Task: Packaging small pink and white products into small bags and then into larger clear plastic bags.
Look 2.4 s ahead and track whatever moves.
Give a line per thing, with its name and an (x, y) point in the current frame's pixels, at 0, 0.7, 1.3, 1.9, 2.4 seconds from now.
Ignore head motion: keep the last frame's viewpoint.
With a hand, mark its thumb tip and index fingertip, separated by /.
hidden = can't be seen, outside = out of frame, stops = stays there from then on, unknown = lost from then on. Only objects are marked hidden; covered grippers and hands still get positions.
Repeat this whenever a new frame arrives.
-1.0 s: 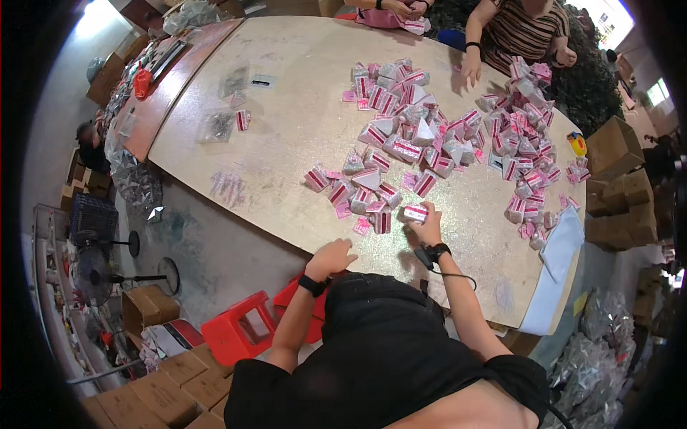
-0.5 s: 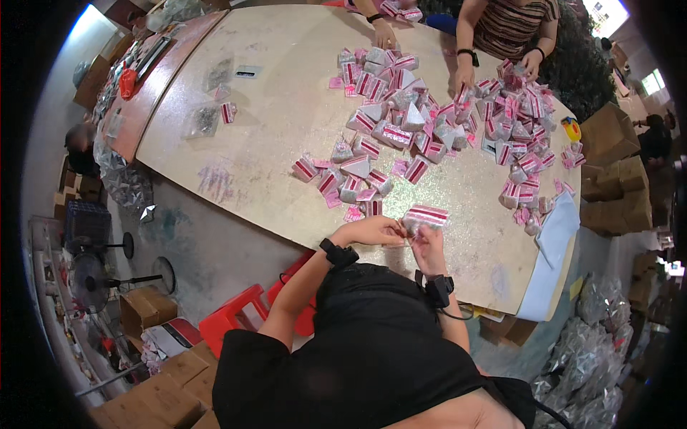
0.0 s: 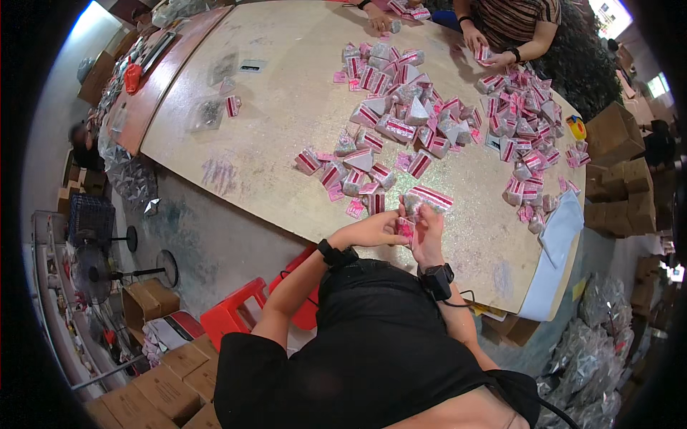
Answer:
bagged pink and white cake-slice toy with pink tag: (427, 202) (372, 220) (376, 227) (378, 229) (380, 234)
left hand: (406, 240)/(411, 221) (341, 182)/(349, 185) (352, 200)/(356, 203) (359, 204)/(358, 206) (371, 221)/(367, 217)
right hand: (423, 205)/(419, 194) (380, 231)/(384, 211) (382, 219)/(386, 212) (397, 221)/(393, 214) (398, 232)/(386, 222)

